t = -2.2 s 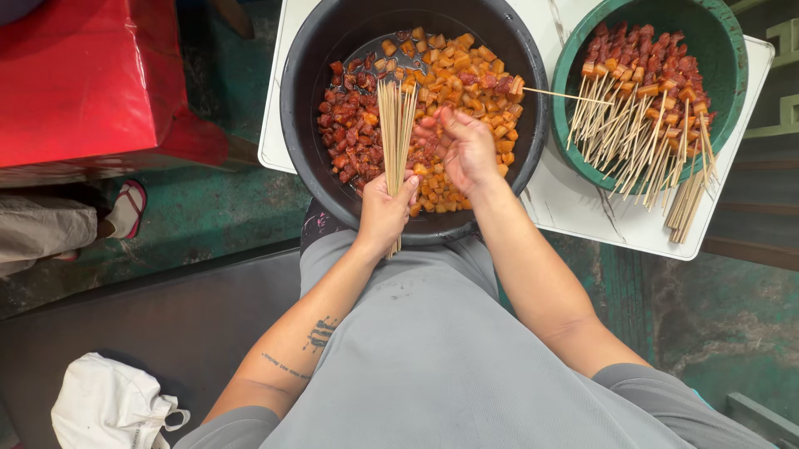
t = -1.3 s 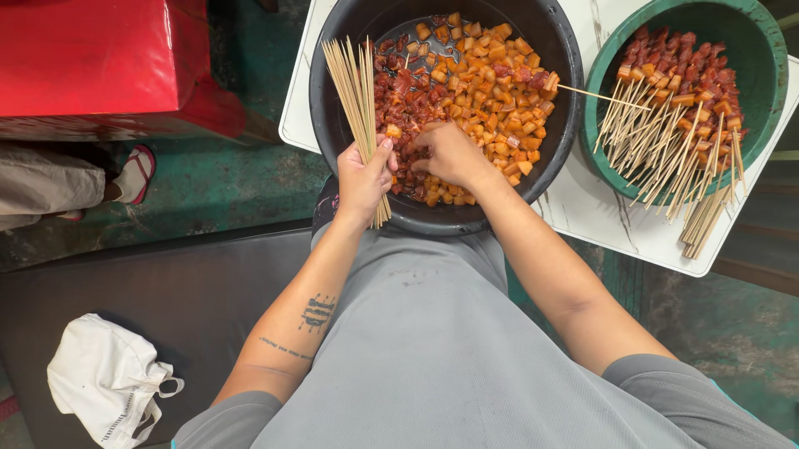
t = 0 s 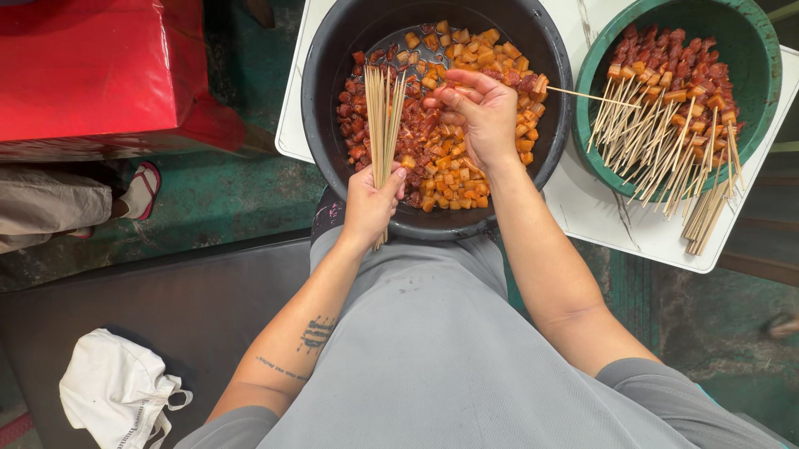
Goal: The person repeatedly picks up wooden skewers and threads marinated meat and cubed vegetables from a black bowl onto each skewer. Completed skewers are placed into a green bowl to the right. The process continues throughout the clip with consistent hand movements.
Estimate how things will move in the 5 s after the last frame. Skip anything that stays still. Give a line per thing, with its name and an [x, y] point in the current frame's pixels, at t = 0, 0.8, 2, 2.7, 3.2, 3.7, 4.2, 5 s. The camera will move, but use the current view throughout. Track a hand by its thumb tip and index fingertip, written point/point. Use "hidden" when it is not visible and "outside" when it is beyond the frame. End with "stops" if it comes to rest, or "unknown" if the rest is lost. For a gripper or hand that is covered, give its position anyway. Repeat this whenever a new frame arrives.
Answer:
bundle of wooden skewers: [382, 147] [380, 144] [383, 127] [394, 128] [428, 137] [428, 138] [427, 132] [372, 119]
wooden meat skewer: [416, 146] [417, 137] [560, 79] stops
wooden meat skewer: hidden hidden hidden [428, 121] [456, 138] [454, 140] [453, 133] [401, 109]
left hand: [403, 170]/[405, 170] [402, 167]/[405, 168] [398, 144]/[401, 142] [411, 150]/[412, 136] [441, 161]/[442, 157] [440, 161]/[446, 161] [439, 155]/[445, 155] [394, 135]/[397, 129]
right hand: [446, 90]/[447, 73] [446, 98]/[438, 85] [529, 75]/[521, 58] [469, 134]/[464, 122] [505, 79]/[502, 67] [488, 92]/[486, 71] [490, 77]/[477, 81] [425, 121]/[418, 112]

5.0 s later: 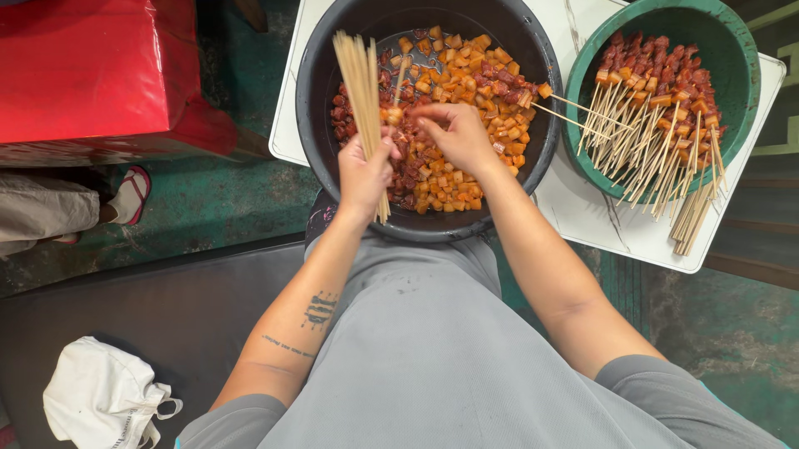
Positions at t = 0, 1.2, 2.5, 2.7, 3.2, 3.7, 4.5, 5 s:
bundle of wooden skewers: [366, 122] [302, 98] [304, 92] [305, 92] [310, 92] [308, 91] [318, 95] [316, 92]
wooden meat skewer: [395, 112] [331, 80] [334, 75] [334, 74] [338, 74] [338, 75] [345, 78] [345, 75]
left hand: [387, 138]/[390, 132] [329, 110]/[335, 99] [332, 104]/[338, 94] [331, 103]/[336, 92] [335, 103]/[341, 92] stops
right hand: [418, 124]/[410, 116] [367, 163]/[349, 89] [350, 119]/[355, 83] [350, 130]/[363, 107] [390, 187]/[388, 167] [385, 98]/[385, 80] [364, 90]/[365, 73] [358, 156]/[360, 138]

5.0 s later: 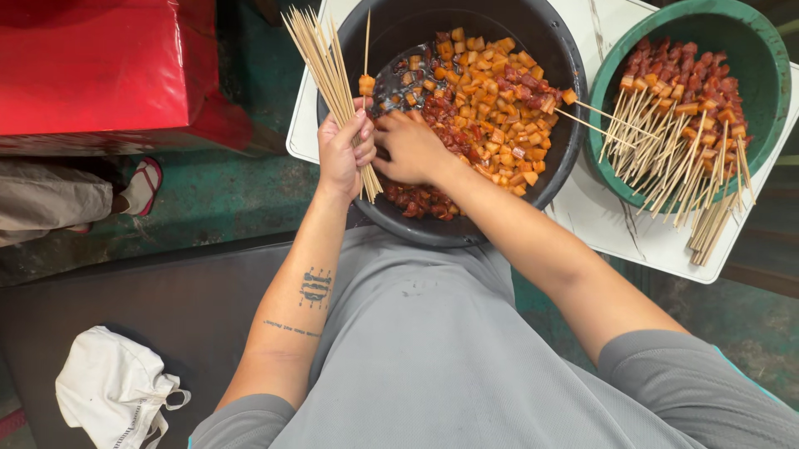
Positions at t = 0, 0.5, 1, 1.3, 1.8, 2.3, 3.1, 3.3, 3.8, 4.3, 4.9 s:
bundle of wooden skewers: [336, 100] [383, 136] [370, 133] [384, 136] [410, 170] [403, 178] [409, 151] [409, 151] [416, 165] [416, 160] [408, 159]
wooden meat skewer: [366, 84] [412, 125] [400, 115] [417, 122] [439, 166] [430, 176] [435, 147] [438, 147] [447, 164] [444, 159] [435, 161]
left hand: [361, 113]/[367, 102] [404, 152]/[408, 143] [392, 143]/[397, 133] [407, 151]/[410, 141] [428, 191]/[431, 185] [420, 193]/[424, 194] [429, 167]/[432, 172] [429, 163]/[430, 165] [435, 182]/[437, 183] [435, 176]/[437, 178] [430, 173]/[429, 176]
right hand: [374, 164]/[377, 145] [473, 129]/[476, 120] [476, 114]/[475, 109] [460, 146]/[462, 136] [468, 110]/[464, 113] [472, 112]/[467, 104] [446, 128]/[438, 128] [452, 131]/[441, 132] [493, 97]/[483, 92] [464, 122]/[457, 122] [445, 147]/[442, 141]

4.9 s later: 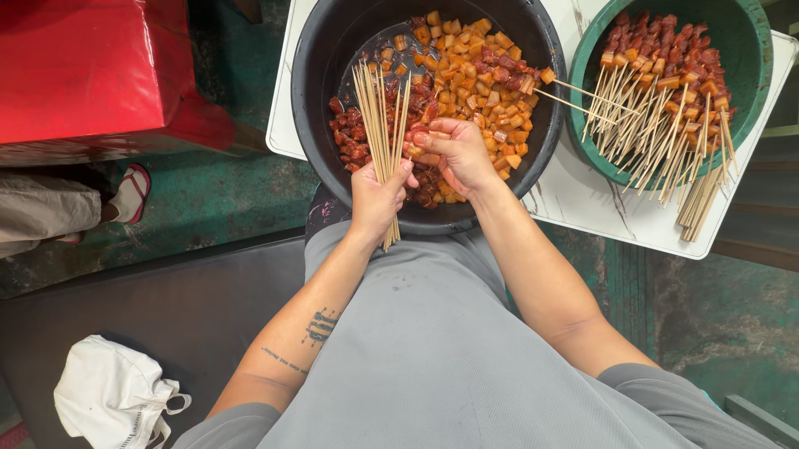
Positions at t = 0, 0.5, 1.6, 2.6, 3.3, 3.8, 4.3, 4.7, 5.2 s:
wooden meat skewer: [413, 150] [417, 150] [423, 145] [424, 145] [539, 72] stops
right hand: [422, 135]/[419, 129] [435, 113]/[424, 118] [466, 97]/[458, 89] [443, 109]/[435, 100] [492, 76]/[487, 63] [465, 108]/[461, 99] [465, 90]/[463, 83] [460, 89]/[460, 81] [443, 104]/[441, 98]

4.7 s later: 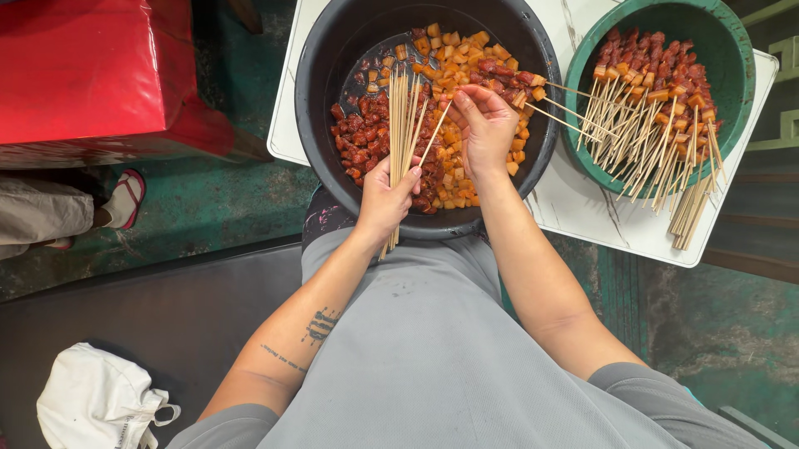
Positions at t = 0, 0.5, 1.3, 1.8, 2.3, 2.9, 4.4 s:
bundle of wooden skewers: [401, 153] [395, 153] [352, 138] [352, 136] [354, 135] [391, 162] [391, 158]
wooden meat skewer: [427, 150] [421, 150] [381, 128] [381, 128] [383, 127] [416, 159] [418, 154]
left hand: [419, 170]/[420, 162] [413, 166]/[416, 163] [376, 150]/[373, 142] [375, 149]/[374, 142] [376, 148]/[376, 141] [409, 179]/[410, 174] [408, 174]/[411, 176]
right hand: [462, 95]/[462, 88] [446, 109]/[444, 103] [405, 141]/[399, 126] [425, 133]/[419, 120] [422, 122]/[425, 114] [453, 95]/[444, 92] [444, 100]/[435, 101]

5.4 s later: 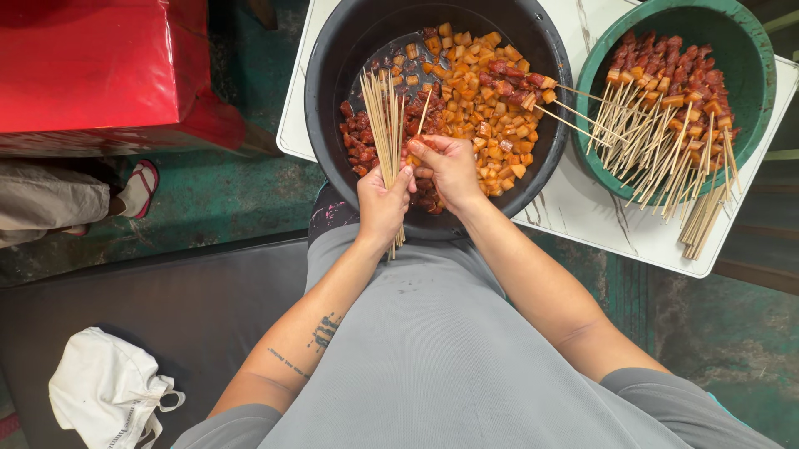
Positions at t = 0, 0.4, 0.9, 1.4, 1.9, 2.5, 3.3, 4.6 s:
bundle of wooden skewers: [388, 153] [400, 157] [406, 157] [408, 154] [408, 155] [391, 153] [376, 152] [408, 164]
wooden meat skewer: [416, 141] [428, 157] [432, 158] [433, 158] [433, 159] [418, 147] [407, 145] [434, 164]
left hand: [409, 167]/[410, 167] [418, 174]/[421, 174] [422, 174]/[425, 176] [425, 173]/[426, 173] [424, 173]/[428, 174] [411, 166]/[415, 167] [397, 165]/[402, 166] [422, 183]/[426, 185]
right hand: [415, 143]/[408, 147] [460, 96]/[443, 96] [471, 84]/[460, 89] [470, 95]/[460, 97] [461, 107]/[451, 111] [448, 103]/[429, 108] [437, 129]/[437, 120] [461, 113]/[451, 119]

